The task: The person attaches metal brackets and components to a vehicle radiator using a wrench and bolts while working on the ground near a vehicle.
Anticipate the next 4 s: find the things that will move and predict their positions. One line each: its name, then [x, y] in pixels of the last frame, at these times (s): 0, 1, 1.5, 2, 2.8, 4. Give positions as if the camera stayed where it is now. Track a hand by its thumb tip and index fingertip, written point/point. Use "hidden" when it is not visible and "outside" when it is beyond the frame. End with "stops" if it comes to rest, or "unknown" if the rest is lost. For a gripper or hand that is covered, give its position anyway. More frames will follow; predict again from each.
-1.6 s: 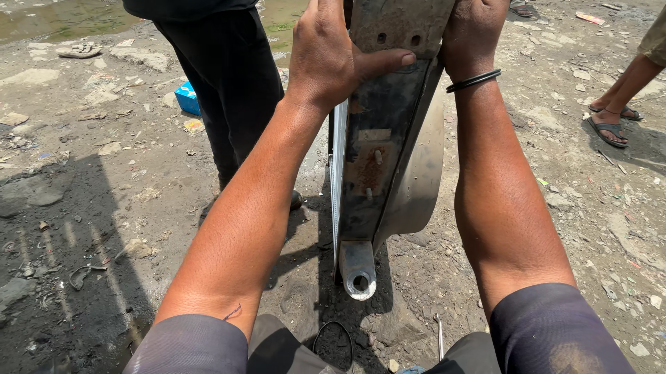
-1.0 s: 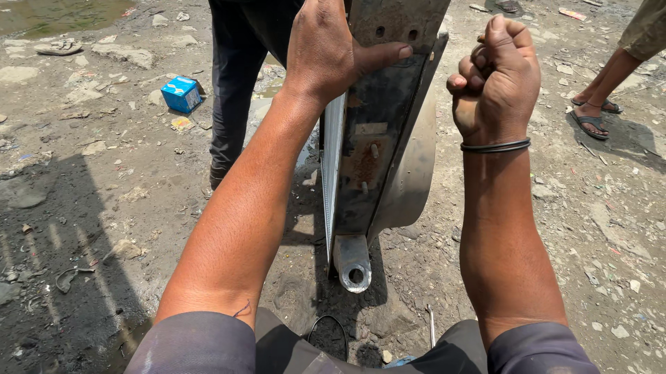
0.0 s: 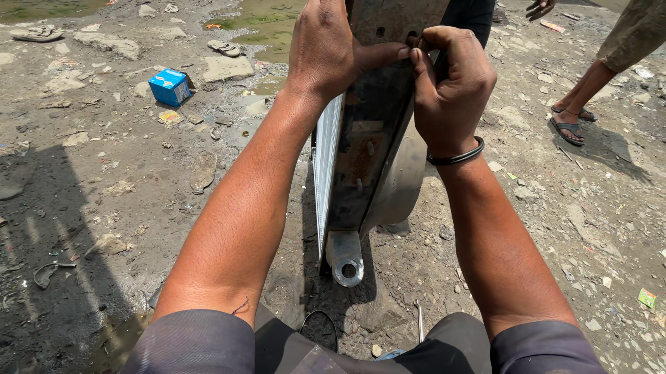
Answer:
right hand: [421, 47]/[426, 39] [412, 39]/[430, 52] [412, 28]/[425, 52] [405, 33]/[424, 45] [418, 21]/[430, 47] [422, 23]/[431, 46]

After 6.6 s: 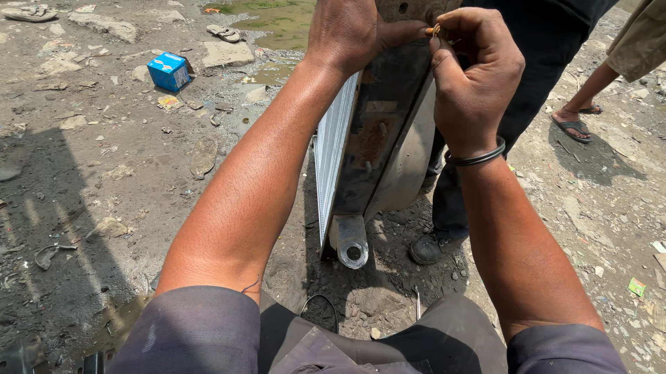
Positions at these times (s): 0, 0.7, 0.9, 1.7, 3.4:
rusty metal bracket plate: [414, 9] [394, 8] [394, 8] hidden hidden
left hand: [425, 34]/outside [416, 29]/[386, 4] [413, 26]/[382, 11] [403, 14]/[388, 20] [399, 7]/[384, 20]
right hand: [437, 38]/[439, 24] [411, 22]/[408, 23] [410, 22]/[410, 23] unknown

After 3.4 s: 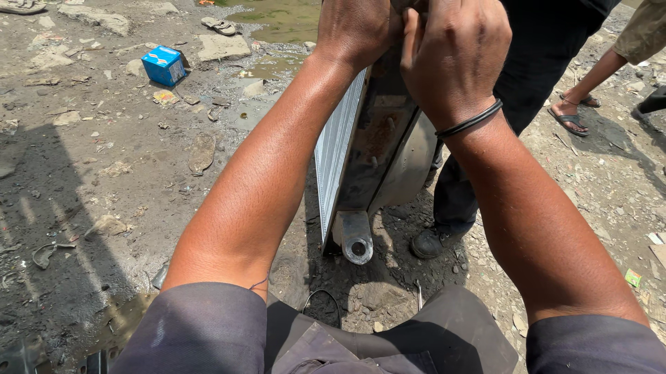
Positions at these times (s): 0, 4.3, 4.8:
silver ring wrench: [419, 299] [419, 299] [367, 371]
right hand: [426, 10]/[434, 6] [482, 263]/[485, 275] outside

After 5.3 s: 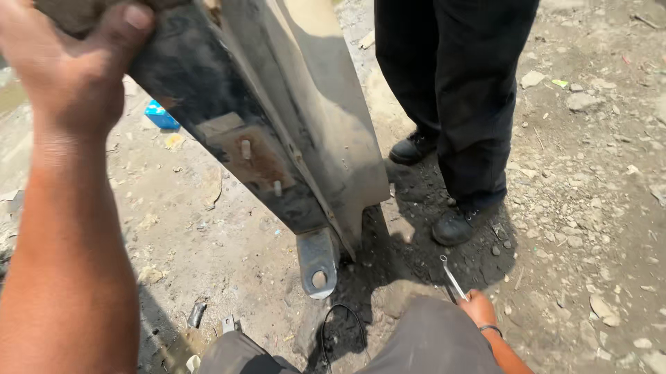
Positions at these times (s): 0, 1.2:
vehicle radiator with shroud: [271, 125] [208, 74]
rusty metal bracket plate: [99, 10] outside
silver ring wrench: [455, 283] [197, 63]
left hand: [125, 24]/outside outside
right hand: [456, 292]/[464, 291] [232, 70]/[231, 14]

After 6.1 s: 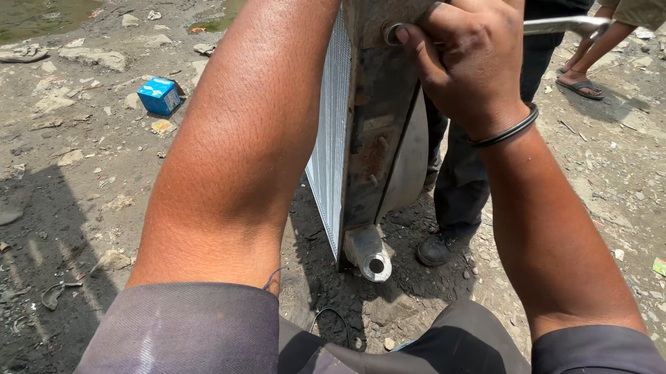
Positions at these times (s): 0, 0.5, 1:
silver ring wrench: [505, 28] [370, 116] [423, 19]
right hand: [418, 27]/[446, 49] [419, 53]/[389, 90] [406, 30]/[418, 33]

